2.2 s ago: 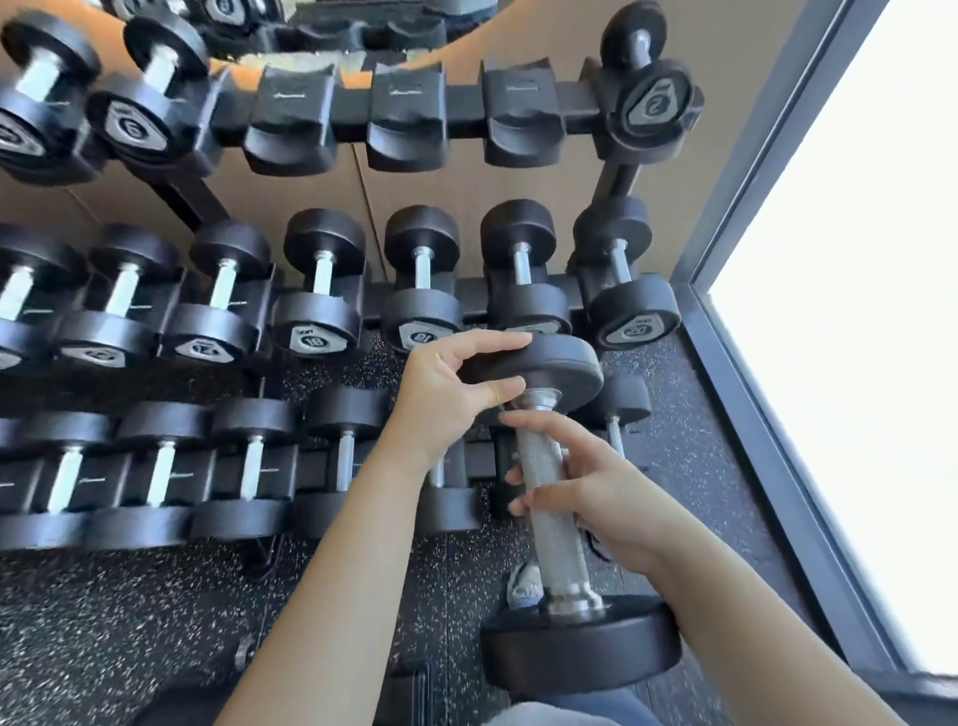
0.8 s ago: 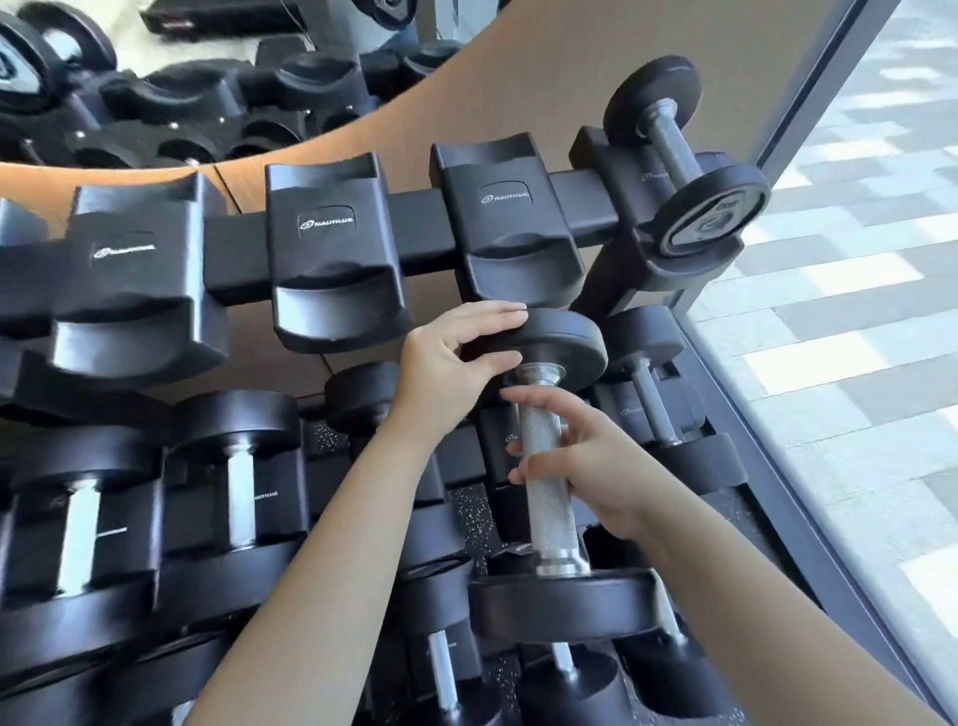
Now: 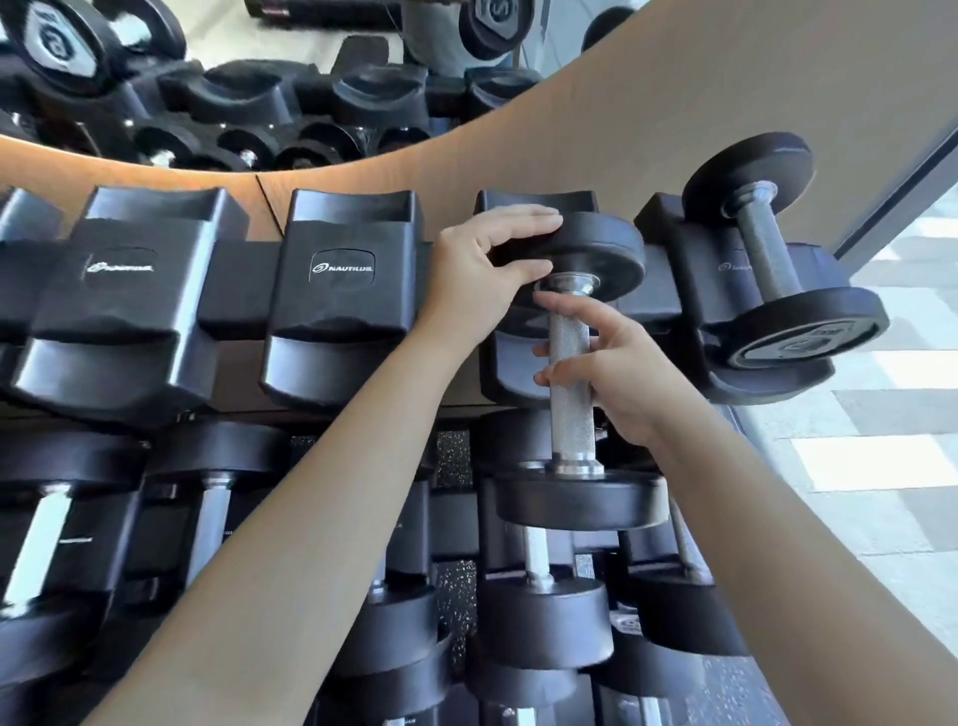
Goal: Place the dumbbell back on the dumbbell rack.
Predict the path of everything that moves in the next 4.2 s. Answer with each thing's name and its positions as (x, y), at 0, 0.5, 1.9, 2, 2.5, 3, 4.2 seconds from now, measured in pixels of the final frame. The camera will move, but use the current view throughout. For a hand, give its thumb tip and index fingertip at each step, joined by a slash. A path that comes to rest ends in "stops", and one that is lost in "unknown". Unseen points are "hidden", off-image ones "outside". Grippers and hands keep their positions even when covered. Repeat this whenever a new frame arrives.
black dumbbell marked 2: (572, 382) (575, 314) (559, 253) (561, 251) (567, 245) (561, 239) (562, 239)
left hand: (545, 265)/(552, 213) (555, 217)/(566, 164) (532, 279)/(542, 252) (533, 283)/(543, 258) (544, 334)/(550, 273) (544, 318)/(558, 269) (524, 327)/(543, 276)
right hand: (539, 378)/(528, 292) (551, 316)/(541, 236) (554, 272)/(541, 223) (560, 274)/(549, 230) (579, 323)/(573, 279) (593, 328)/(600, 283) (593, 329)/(593, 285)

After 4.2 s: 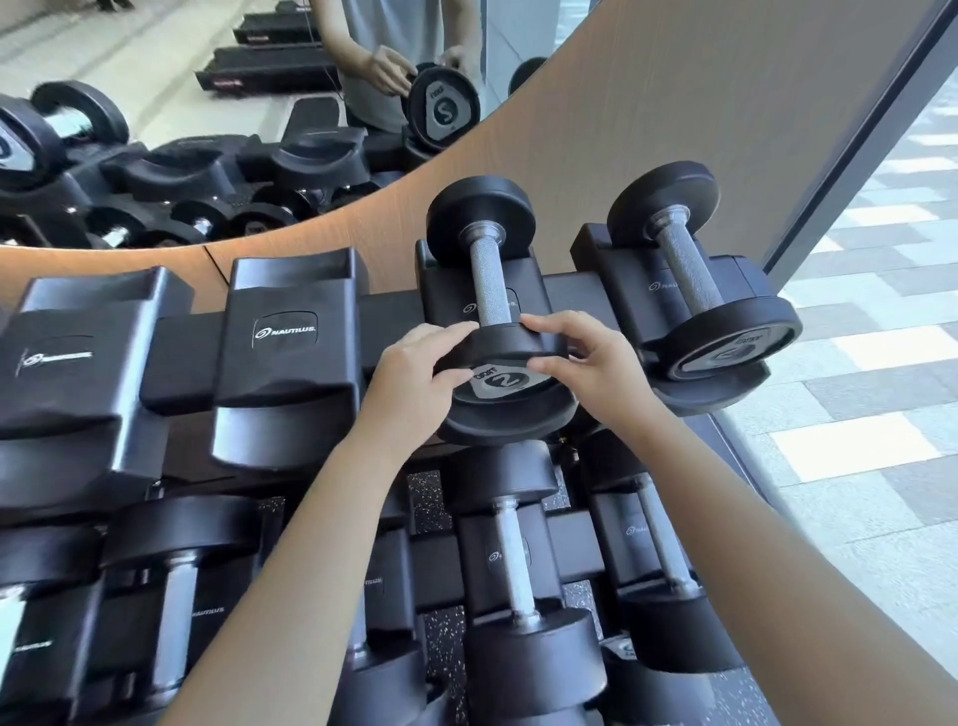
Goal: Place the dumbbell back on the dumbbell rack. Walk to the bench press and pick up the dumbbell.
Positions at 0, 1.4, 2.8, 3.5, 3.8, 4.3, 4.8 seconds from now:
left hand: (463, 370)/(474, 319) (474, 365)/(475, 319) (476, 466)/(475, 421) (449, 616)/(428, 563) (439, 679)/(420, 633) outside unknown
right hand: (528, 364)/(519, 323) (534, 365)/(536, 324) (582, 441)/(567, 409) (501, 601)/(494, 549) (487, 654)/(476, 599) outside unknown

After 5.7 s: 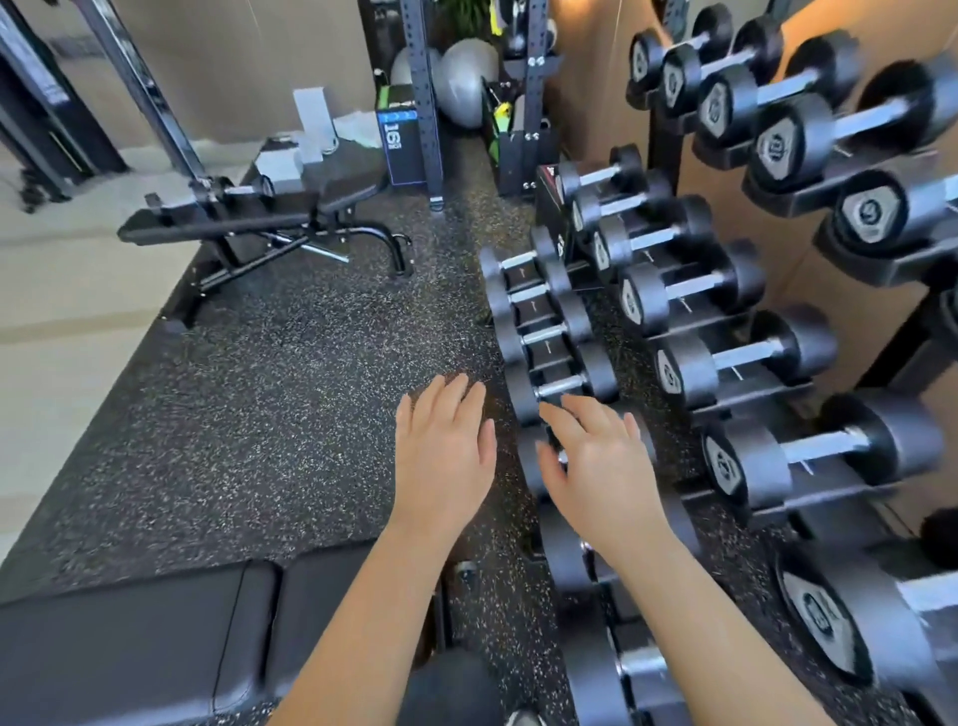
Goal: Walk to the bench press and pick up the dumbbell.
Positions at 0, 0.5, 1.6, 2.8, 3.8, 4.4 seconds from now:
left hand: (486, 420)/(475, 385) (470, 340)/(461, 314) (367, 145)/(358, 132) (260, 111)/(250, 101) (181, 101)/(175, 93) (180, 117)/(177, 113)
right hand: (548, 453)/(549, 418) (517, 350)/(518, 326) (384, 145)/(383, 132) (269, 95)/(266, 89) (192, 92)/(190, 89) (191, 107)/(192, 103)

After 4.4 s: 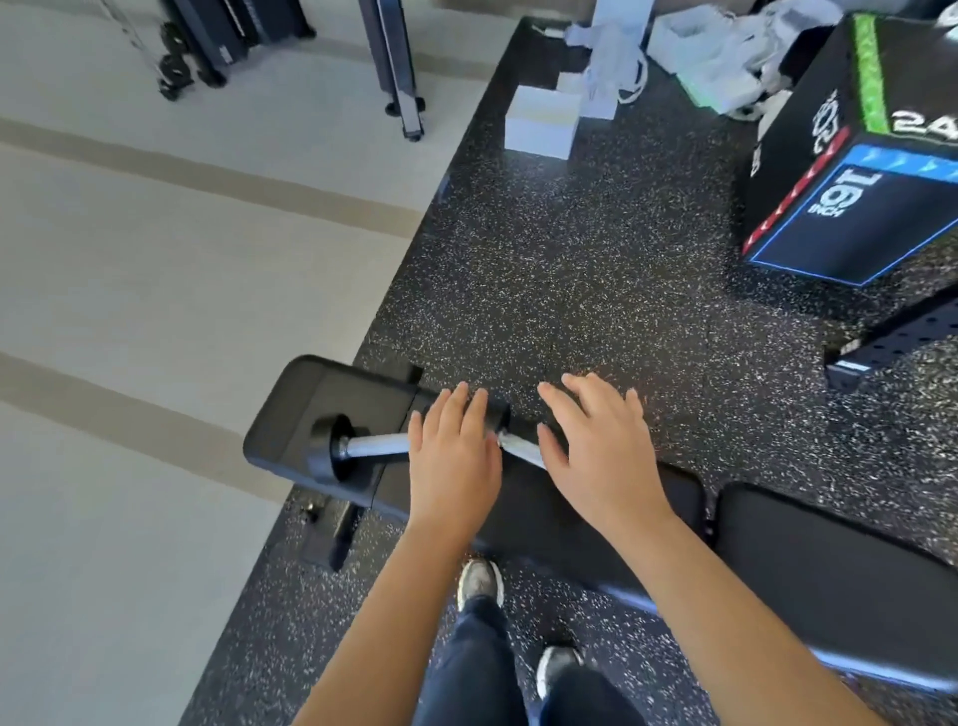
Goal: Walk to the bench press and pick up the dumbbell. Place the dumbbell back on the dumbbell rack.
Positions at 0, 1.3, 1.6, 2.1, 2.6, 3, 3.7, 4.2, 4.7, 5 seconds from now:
black dumbbell marked 4: (531, 452) (540, 456) (539, 457) (537, 463) (554, 518) (628, 540) outside outside hidden hidden
left hand: (486, 432)/(475, 390) (499, 438)/(491, 407) (497, 443)/(493, 408) (493, 453)/(490, 414) (521, 459)/(535, 421) (621, 425)/(644, 387) outside unknown
right hand: (547, 434)/(549, 393) (515, 454)/(512, 428) (521, 458)/(513, 436) (523, 467)/(512, 444) (538, 514)/(540, 474) (598, 540)/(622, 447) outside unknown

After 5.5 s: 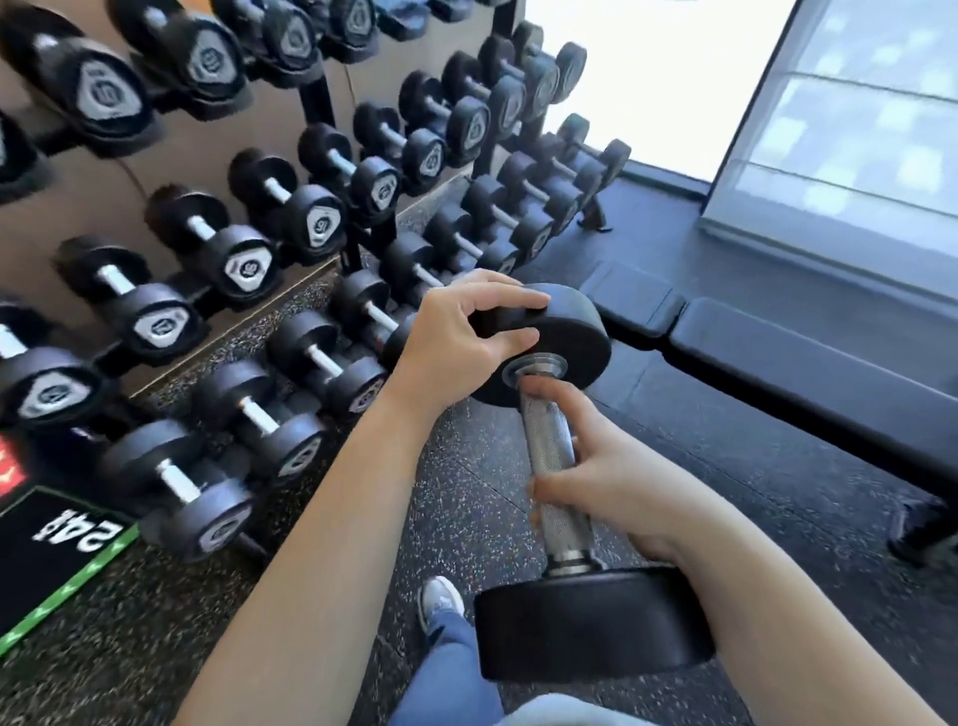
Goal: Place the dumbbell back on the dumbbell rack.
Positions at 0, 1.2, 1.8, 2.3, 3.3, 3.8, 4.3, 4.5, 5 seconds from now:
black dumbbell marked 4: (555, 472) (554, 77) (487, 23) outside outside outside outside outside outside
left hand: (534, 335)/(545, 290) (548, 70)/(556, 42) (495, 21)/(499, 1) outside outside outside outside outside outside
right hand: (529, 485)/(509, 375) (544, 131)/(534, 80) (485, 68)/(483, 29) (448, 42)/(442, 3) (449, 16)/outside outside outside outside outside

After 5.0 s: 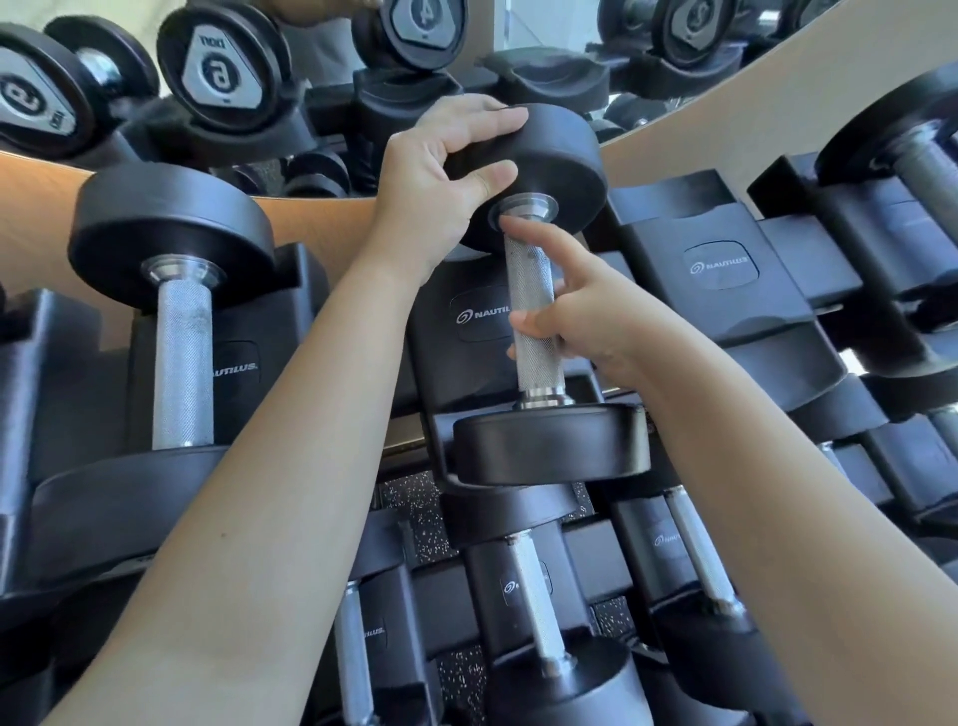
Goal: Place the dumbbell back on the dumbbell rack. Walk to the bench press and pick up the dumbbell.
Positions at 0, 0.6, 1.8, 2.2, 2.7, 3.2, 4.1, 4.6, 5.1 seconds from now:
black dumbbell marked 4: (534, 307) (503, 292) (497, 284) (492, 286) (492, 286) (487, 298) (487, 298) (487, 298) hidden
left hand: (514, 175)/(519, 104) (440, 184)/(440, 129) (526, 421)/(517, 348) (510, 425)/(498, 354) (512, 428)/(497, 359) (466, 614)/(450, 520) outside outside unknown
right hand: (506, 313)/(493, 215) (472, 296)/(456, 221) (549, 414)/(541, 340) (563, 420)/(571, 340) (564, 420)/(569, 336) (548, 567)/(565, 475) outside outside unknown

